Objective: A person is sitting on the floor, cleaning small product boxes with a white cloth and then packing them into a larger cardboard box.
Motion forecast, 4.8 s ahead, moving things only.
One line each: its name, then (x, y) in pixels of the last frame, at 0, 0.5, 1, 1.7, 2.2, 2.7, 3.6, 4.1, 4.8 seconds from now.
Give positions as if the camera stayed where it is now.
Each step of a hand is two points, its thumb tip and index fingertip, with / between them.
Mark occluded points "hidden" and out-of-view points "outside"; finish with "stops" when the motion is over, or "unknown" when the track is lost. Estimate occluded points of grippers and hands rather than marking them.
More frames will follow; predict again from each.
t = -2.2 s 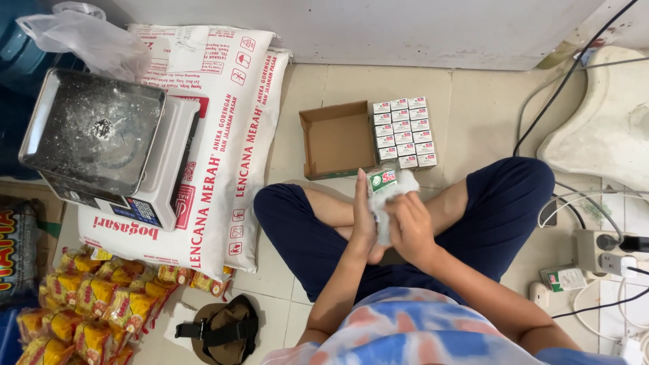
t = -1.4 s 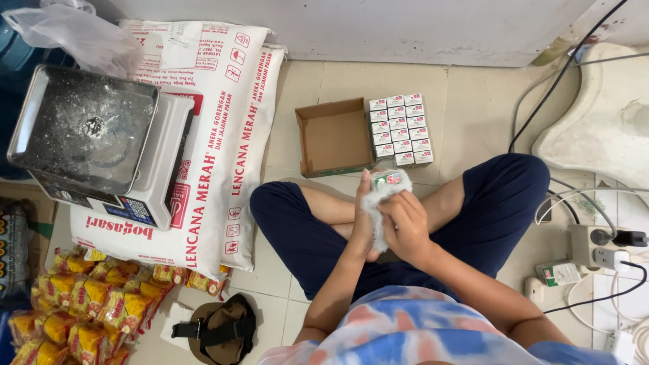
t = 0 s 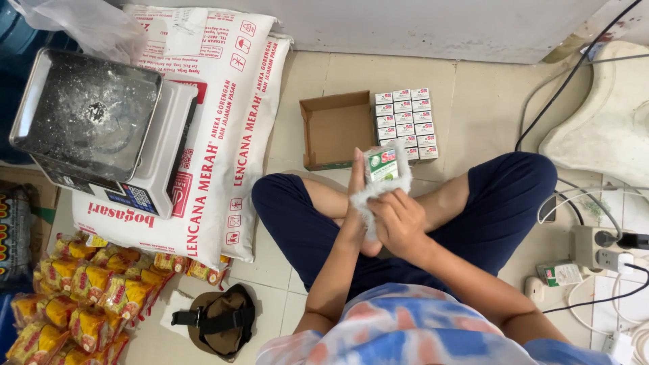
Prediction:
small green and white carton: (382, 169) (378, 164) (376, 166) (362, 170) (369, 174) (367, 175) (368, 175) (370, 181) (374, 184)
white cloth: (379, 192) (379, 188) (378, 186) (378, 185) (404, 169) (398, 177) (381, 179) stops
left hand: (365, 148)/(384, 149) (362, 145)/(376, 140) (358, 151)/(377, 147) (343, 150)/(356, 149) (345, 152)/(369, 154) (350, 149)/(379, 163) (352, 150)/(376, 154) (362, 141)/(372, 144) (365, 148)/(383, 154)
right hand: (383, 199)/(370, 203) (389, 189)/(380, 193) (384, 192)/(375, 194) (377, 192)/(382, 181) (412, 162)/(409, 145) (401, 182)/(402, 167) (390, 176)/(379, 176) (386, 178)/(381, 165) (384, 173)/(381, 175)

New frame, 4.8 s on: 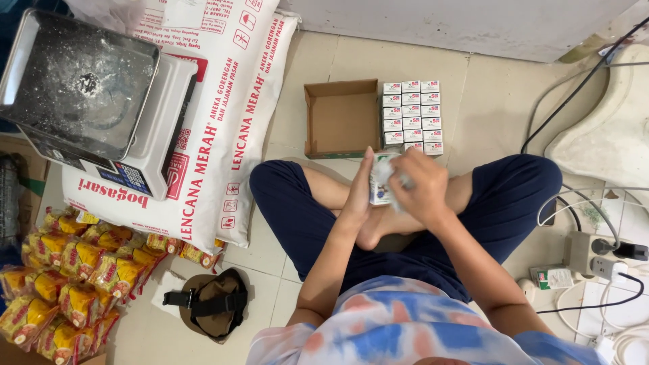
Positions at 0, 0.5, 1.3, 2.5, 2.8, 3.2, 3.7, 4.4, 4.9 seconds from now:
small green and white carton: (381, 180) (394, 187) (384, 179) (386, 174) (390, 186) (394, 187) (397, 183) (395, 189) (395, 192)
white cloth: (389, 174) (407, 153) (387, 179) (376, 209) (403, 168) (408, 168) (403, 184) (402, 183) (410, 170)
left hand: (375, 143)/(393, 150) (387, 142)/(409, 151) (377, 146)/(396, 154) (375, 151)/(393, 155) (385, 143)/(395, 144) (392, 151)/(406, 147) (388, 159)/(409, 158) (389, 149)/(403, 149) (391, 151)/(406, 155)
right hand: (394, 171)/(390, 173) (413, 151)/(407, 153) (391, 178)/(386, 173) (384, 208)/(382, 199) (407, 172)/(409, 165) (413, 168)/(416, 171) (402, 181)/(411, 183) (401, 185)/(411, 176) (415, 169)/(418, 171)

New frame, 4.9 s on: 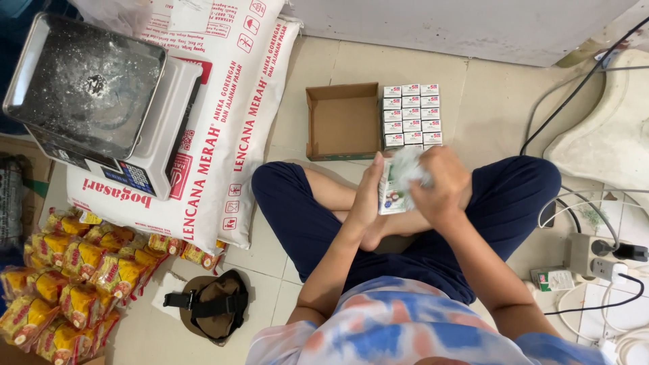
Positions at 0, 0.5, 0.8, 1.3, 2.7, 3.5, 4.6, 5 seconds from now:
small green and white carton: (393, 190) (395, 191) (384, 184) (397, 190) (397, 170) (397, 190) (385, 178) (381, 176)
white cloth: (408, 168) (412, 163) (403, 169) (414, 164) (386, 188) (412, 169) (401, 191) (391, 206)
left hand: (389, 149)/(404, 153) (385, 155)/(404, 160) (374, 155)/(398, 154) (391, 158)/(415, 160) (377, 153)/(398, 152) (388, 160)/(412, 161) (373, 155)/(397, 152) (368, 150)/(384, 146)
right hand: (412, 167)/(416, 169) (416, 164)/(417, 165) (410, 170)/(412, 174) (422, 165)/(424, 168) (387, 196)/(396, 187) (411, 169)/(421, 167) (404, 191)/(410, 191) (391, 206)/(399, 203)

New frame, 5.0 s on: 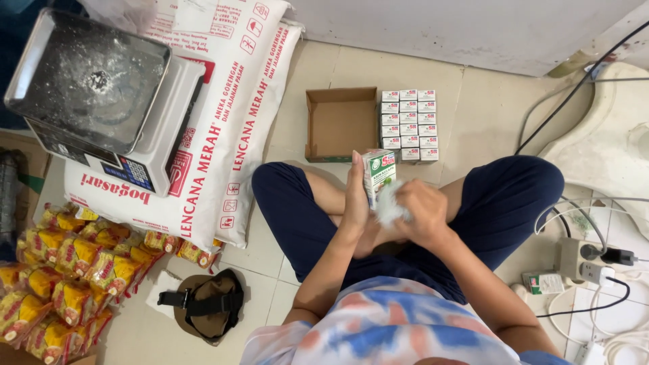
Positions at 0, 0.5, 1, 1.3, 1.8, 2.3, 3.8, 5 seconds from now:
small green and white carton: (380, 175) (387, 169) (400, 158) (384, 164) (373, 161) (377, 160) (403, 161) (395, 163)
white cloth: (389, 205) (407, 173) (395, 186) (400, 180) (361, 255) (361, 244) (400, 185) (404, 182)
left hand: (369, 149)/(384, 146) (374, 132)/(386, 130) (388, 129)/(400, 128) (373, 130)/(386, 134) (359, 128)/(375, 135) (361, 132)/(386, 130) (388, 140)/(406, 139) (381, 135)/(400, 134)
right hand: (390, 204)/(398, 202) (409, 179)/(414, 173) (400, 184)/(403, 185) (405, 181)/(410, 177) (372, 255)/(358, 255) (362, 242)/(365, 242) (397, 175)/(403, 177) (406, 183)/(405, 169)

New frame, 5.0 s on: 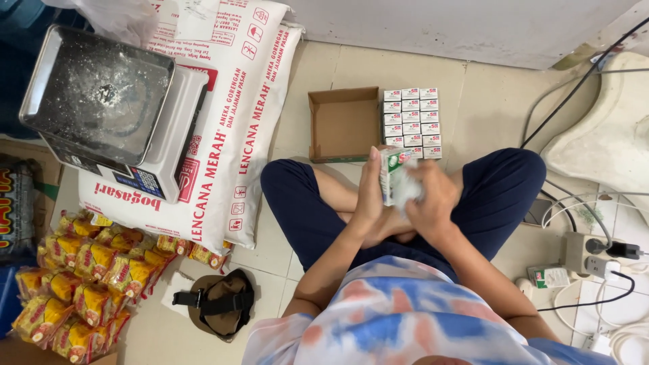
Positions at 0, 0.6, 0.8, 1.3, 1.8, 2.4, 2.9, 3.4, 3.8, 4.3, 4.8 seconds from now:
small green and white carton: (396, 171) (404, 170) (385, 173) (384, 175) (388, 176) (395, 167) (387, 168) (384, 168) (393, 170) (391, 171) (382, 167)
white cloth: (405, 189) (394, 191) (400, 191) (399, 177) (393, 173) (378, 198) (373, 202) (379, 199) (378, 199) (375, 201) (383, 196)
left hand: (380, 145)/(400, 142) (391, 147)/(407, 151) (380, 142)/(392, 144) (379, 144)/(389, 142) (379, 145)/(394, 146) (374, 152)/(403, 156) (369, 147)/(392, 158) (369, 145)/(394, 152) (378, 144)/(404, 152) (375, 154)/(397, 158) (365, 140)/(391, 149)
right hand: (407, 189)/(406, 177) (401, 181)/(395, 179) (404, 187)/(399, 183) (404, 171)/(397, 169) (408, 175)/(393, 166) (391, 190)/(378, 186) (379, 195)/(374, 192) (383, 190)/(380, 191) (388, 194)/(379, 187) (392, 196)/(373, 188) (398, 191)/(378, 193)

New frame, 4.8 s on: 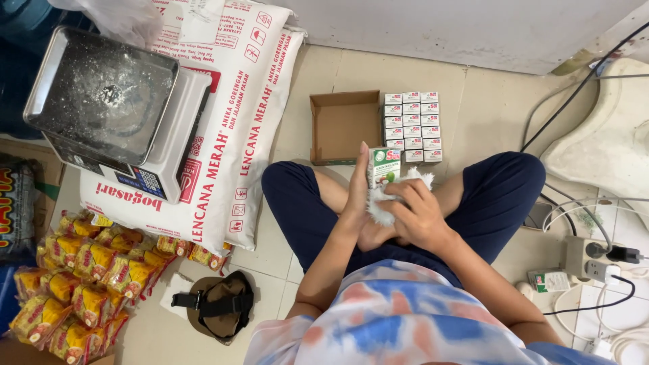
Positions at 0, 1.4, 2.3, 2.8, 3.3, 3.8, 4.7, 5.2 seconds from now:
small green and white carton: (384, 172) (401, 186) (395, 183) (392, 180) (389, 167) (383, 172) (380, 167) (379, 167)
white cloth: (386, 202) (421, 158) (421, 156) (421, 156) (402, 176) (401, 183) (396, 178) (380, 193)
left hand: (368, 146)/(394, 155) (393, 153)/(410, 150) (393, 143)/(403, 143) (383, 143)/(398, 145) (375, 144)/(397, 149) (371, 143)/(392, 148) (363, 147)/(382, 144) (358, 149)/(378, 148)
right hand: (401, 198)/(381, 199) (428, 164)/(412, 168) (420, 171)/(409, 176) (414, 172)/(403, 181) (401, 184)/(389, 191) (408, 180)/(404, 172) (399, 177)/(396, 179) (384, 195)/(384, 195)

